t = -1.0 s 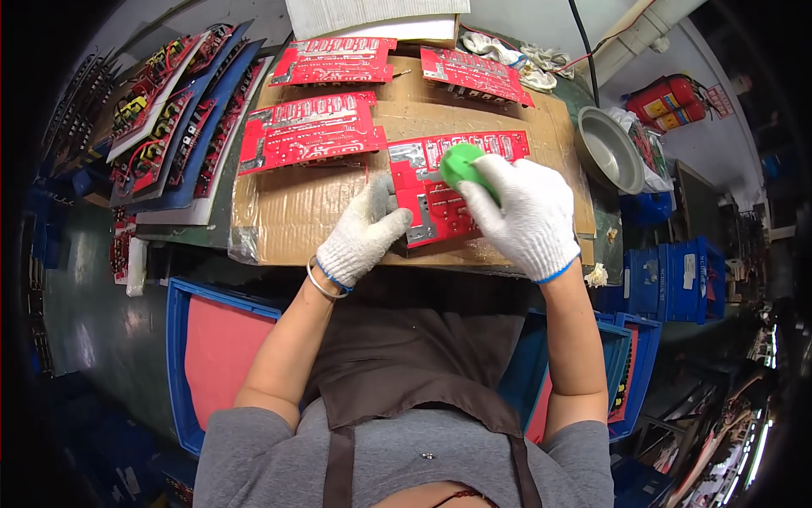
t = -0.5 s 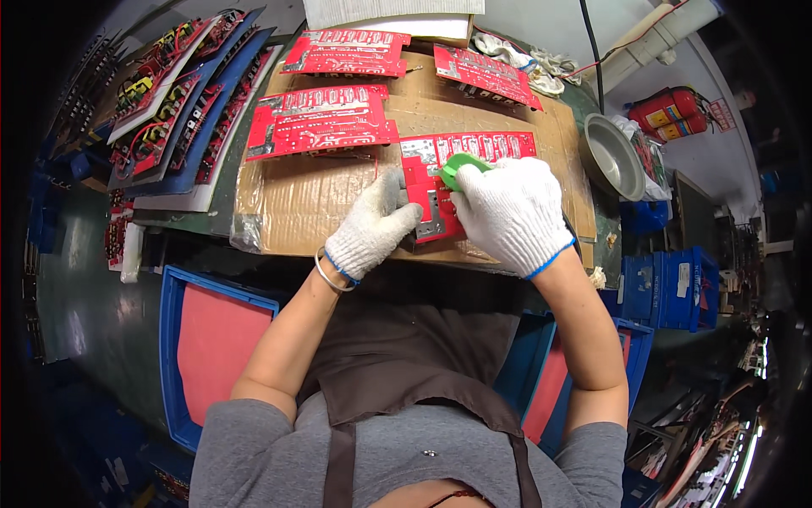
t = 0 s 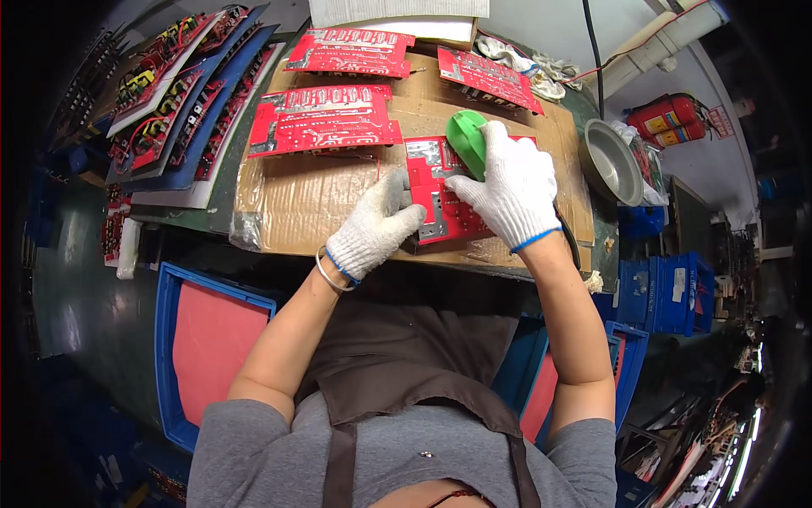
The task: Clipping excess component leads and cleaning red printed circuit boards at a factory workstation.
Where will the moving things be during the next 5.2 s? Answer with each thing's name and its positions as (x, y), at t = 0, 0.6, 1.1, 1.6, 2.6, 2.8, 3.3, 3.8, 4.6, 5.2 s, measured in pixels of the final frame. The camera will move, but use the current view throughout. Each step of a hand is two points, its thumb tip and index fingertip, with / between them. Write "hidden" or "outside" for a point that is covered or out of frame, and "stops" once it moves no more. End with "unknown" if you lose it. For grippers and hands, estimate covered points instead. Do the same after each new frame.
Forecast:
green plastic scrub brush: (469, 142) (462, 141) (460, 142) (459, 145) (512, 173) stops
black-handled cutting pliers: (565, 234) (565, 234) (565, 234) (565, 234) (565, 234) (552, 224) (531, 226) (470, 200) (474, 202) (573, 222)
right hand: (448, 181)/(482, 139) (446, 183)/(479, 138) (446, 184)/(477, 139) (442, 182)/(471, 144) (543, 225)/(575, 189) (533, 265)/(564, 222) (527, 274)/(547, 228) (491, 239)/(491, 195) (492, 240)/(494, 194) (572, 234)/(589, 213)

